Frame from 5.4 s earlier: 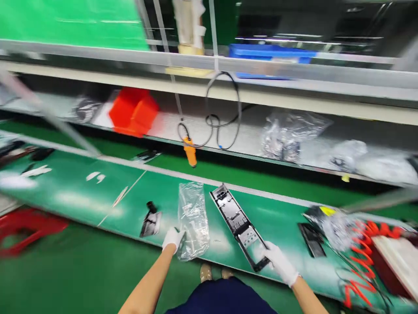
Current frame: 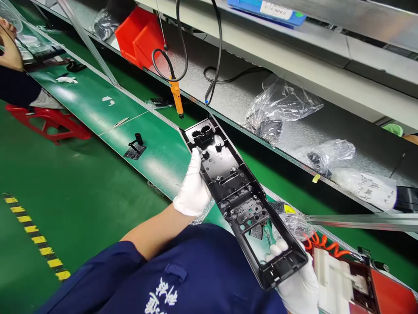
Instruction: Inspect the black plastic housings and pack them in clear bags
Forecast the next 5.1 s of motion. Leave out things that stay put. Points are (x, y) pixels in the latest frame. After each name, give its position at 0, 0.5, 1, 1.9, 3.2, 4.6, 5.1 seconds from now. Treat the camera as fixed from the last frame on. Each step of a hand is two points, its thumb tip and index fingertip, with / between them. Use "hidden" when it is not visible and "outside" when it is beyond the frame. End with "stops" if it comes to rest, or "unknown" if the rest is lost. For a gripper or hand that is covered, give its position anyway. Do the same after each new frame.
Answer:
long black plastic housing: (238, 196) (240, 195) (214, 191) (217, 198) (215, 201) (161, 175) (211, 188)
small dark plastic insert: hidden hidden hidden (235, 168) hidden hidden (205, 145)
left hand: (196, 149)/(216, 143) (199, 149)/(218, 152) (190, 144)/(214, 145) (196, 155)/(222, 151) (198, 157)/(213, 152) (127, 152)/(148, 145) (198, 154)/(214, 153)

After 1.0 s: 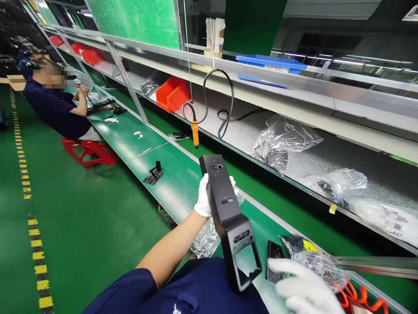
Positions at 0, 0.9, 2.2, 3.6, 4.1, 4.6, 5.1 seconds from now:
long black plastic housing: (229, 218) (233, 227) (239, 234) (179, 204) (232, 219) (236, 224) (234, 224)
small dark plastic insert: hidden (248, 196) hidden hidden (221, 174) (224, 178) (215, 177)
left hand: (208, 173)/(228, 174) (214, 183)/(235, 179) (213, 184)/(226, 180) (153, 179)/(171, 173) (213, 181)/(227, 181) (218, 185)/(229, 185) (214, 189)/(222, 189)
right hand: (284, 288)/(276, 279) (253, 192)/(248, 192) (215, 195)/(217, 184) unknown

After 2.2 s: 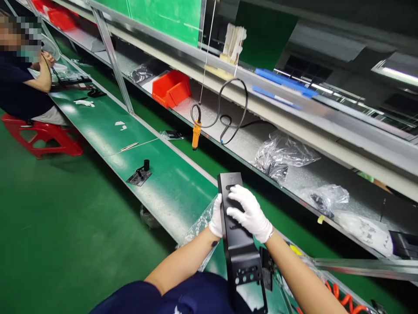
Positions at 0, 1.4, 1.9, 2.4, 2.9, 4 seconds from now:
long black plastic housing: (240, 242) (177, 211) (233, 227) (237, 232) (235, 232) (232, 229)
left hand: (221, 192)/(234, 189) (153, 184)/(172, 177) (223, 190)/(236, 190) (225, 194)/(237, 194) (222, 197)/(230, 198) (232, 191)/(250, 194)

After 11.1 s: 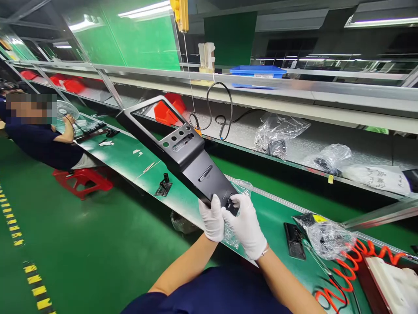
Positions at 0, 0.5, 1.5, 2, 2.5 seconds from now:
long black plastic housing: (189, 157) (190, 156) (209, 157) (202, 157) (214, 158)
left hand: (214, 194)/(211, 191) (224, 192)/(218, 187) (242, 194)/(235, 192) (243, 194)/(236, 194) (239, 186)/(232, 179)
right hand: (224, 208)/(229, 199) (233, 206)/(240, 201) (253, 208)/(259, 199) (252, 207)/(257, 202) (275, 194)/(274, 184)

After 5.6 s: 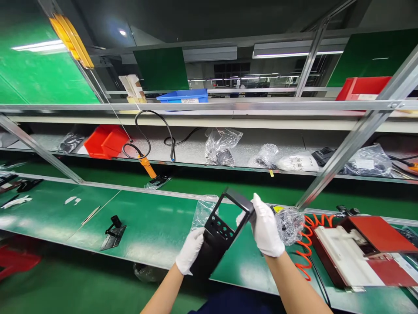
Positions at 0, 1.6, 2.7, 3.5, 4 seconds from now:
long black plastic housing: (219, 235) (220, 230) (199, 256) (248, 261) hidden
long clear plastic bag: (202, 213) (202, 213) (202, 213) (202, 229) (204, 229)
left hand: (205, 233)/(204, 240) (157, 221)/(169, 230) (151, 248)/(160, 251) (206, 274)/(207, 255) (204, 250)/(200, 242)
right hand: (252, 196)/(245, 210) (272, 210)/(274, 217) (247, 276)/(248, 271) (301, 298)/(306, 303) unknown

